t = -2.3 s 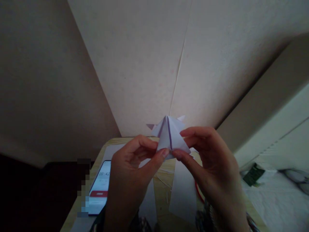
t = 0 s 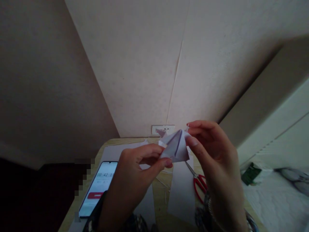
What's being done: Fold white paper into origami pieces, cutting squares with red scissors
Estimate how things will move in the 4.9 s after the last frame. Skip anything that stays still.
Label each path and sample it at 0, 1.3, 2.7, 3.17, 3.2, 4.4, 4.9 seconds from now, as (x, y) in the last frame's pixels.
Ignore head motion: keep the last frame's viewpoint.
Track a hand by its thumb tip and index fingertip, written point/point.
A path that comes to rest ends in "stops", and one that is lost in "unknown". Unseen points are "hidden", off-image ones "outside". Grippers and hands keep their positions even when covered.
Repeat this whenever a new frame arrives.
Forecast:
white origami frog: (175, 146) (161, 148) (159, 166) (159, 165) stops
left hand: (171, 157)/(175, 162) (162, 141)/(145, 119) (160, 174)/(152, 155) (158, 177)/(161, 178) (158, 177)/(161, 179) (159, 176)/(160, 178) (159, 171)/(160, 174)
right hand: (184, 136)/(187, 126) (175, 150)/(176, 134) (165, 176)/(161, 175) (164, 176)/(160, 173) (164, 176)/(161, 173) (164, 174)/(163, 176) (164, 171)/(162, 173)

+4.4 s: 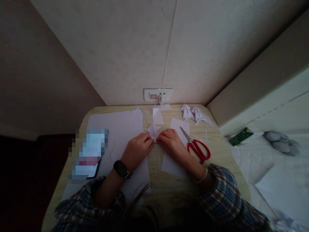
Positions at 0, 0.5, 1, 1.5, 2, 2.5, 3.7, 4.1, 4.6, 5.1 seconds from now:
white origami frog: (154, 132) (154, 132) (155, 132) (155, 133) (156, 133) (155, 133) (154, 133) (155, 131) (156, 131) (173, 127)
left hand: (153, 143)/(153, 145) (152, 139)/(154, 142) (151, 138)/(153, 143) (152, 139)/(153, 142) (149, 138)/(150, 135) (151, 138)/(147, 134) (150, 136)/(148, 133) (150, 133)/(148, 131) (146, 139)/(145, 135) (140, 142)/(143, 142)
right hand: (158, 141)/(156, 143) (158, 138)/(155, 141) (158, 139)/(159, 139) (159, 139)/(160, 140) (159, 137)/(161, 140) (158, 137)/(163, 135) unknown

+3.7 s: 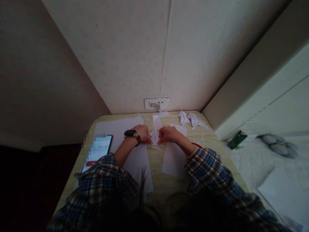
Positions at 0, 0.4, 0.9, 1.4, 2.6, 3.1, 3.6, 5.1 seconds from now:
white origami frog: (155, 137) (156, 135) (156, 134) (171, 130) (175, 136) (174, 139) (175, 137) (164, 142)
left hand: (151, 139)/(149, 137) (151, 136)/(149, 135) (147, 141)/(146, 138) (142, 144)/(145, 144) (143, 144)/(145, 144) (143, 144)/(145, 144) (144, 145)/(147, 145) (136, 160)/(140, 158)

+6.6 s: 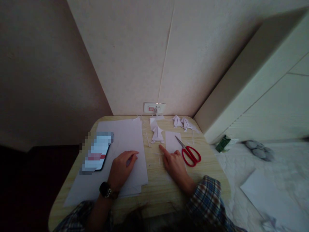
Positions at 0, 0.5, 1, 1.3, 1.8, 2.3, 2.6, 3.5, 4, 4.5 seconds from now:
white origami frog: (157, 134) (157, 134) (157, 134) (157, 132) (157, 133) (157, 132) (157, 131) (157, 129) (156, 127) (157, 126)
right hand: (165, 156)/(161, 146) (163, 153)/(159, 141) (164, 153)/(159, 142) (164, 152)/(159, 140) (164, 151)/(159, 140) (164, 151)/(158, 140) (163, 150)/(158, 140) (163, 148)/(158, 138) (162, 145)/(158, 134) (161, 142)/(158, 134)

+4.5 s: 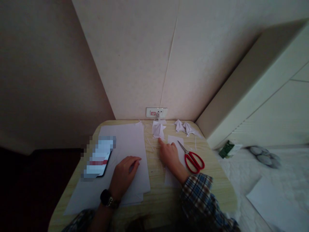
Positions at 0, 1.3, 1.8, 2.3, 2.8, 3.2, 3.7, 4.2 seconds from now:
white origami frog: (159, 131) (158, 129) (158, 129) (158, 129) (158, 129) (158, 128) (163, 127) (167, 126)
right hand: (163, 147)/(160, 139) (180, 140)/(182, 136) (179, 139)/(181, 134) (170, 142)/(171, 137) (159, 147)/(159, 141) (157, 146)/(159, 140) unknown

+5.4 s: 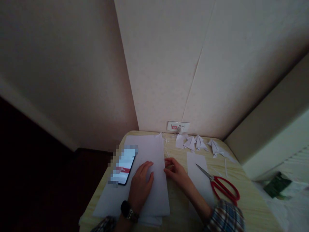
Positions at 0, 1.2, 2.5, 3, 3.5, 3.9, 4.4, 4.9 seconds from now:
large white paper sheet: (141, 162) (142, 173) (141, 164) stops
left hand: (150, 172)/(153, 163) (124, 171)/(110, 160) (160, 177)/(159, 178) (158, 177)/(157, 177) (161, 180)/(159, 177) (161, 179)/(158, 177) (161, 178)/(157, 177) (159, 177)/(158, 180)
right hand: (165, 170)/(162, 161) (164, 180)/(161, 162) (169, 180)/(163, 171) (163, 186)/(157, 170) (163, 186)/(158, 172) (161, 181)/(158, 173) (160, 183)/(157, 176) (164, 183)/(161, 172)

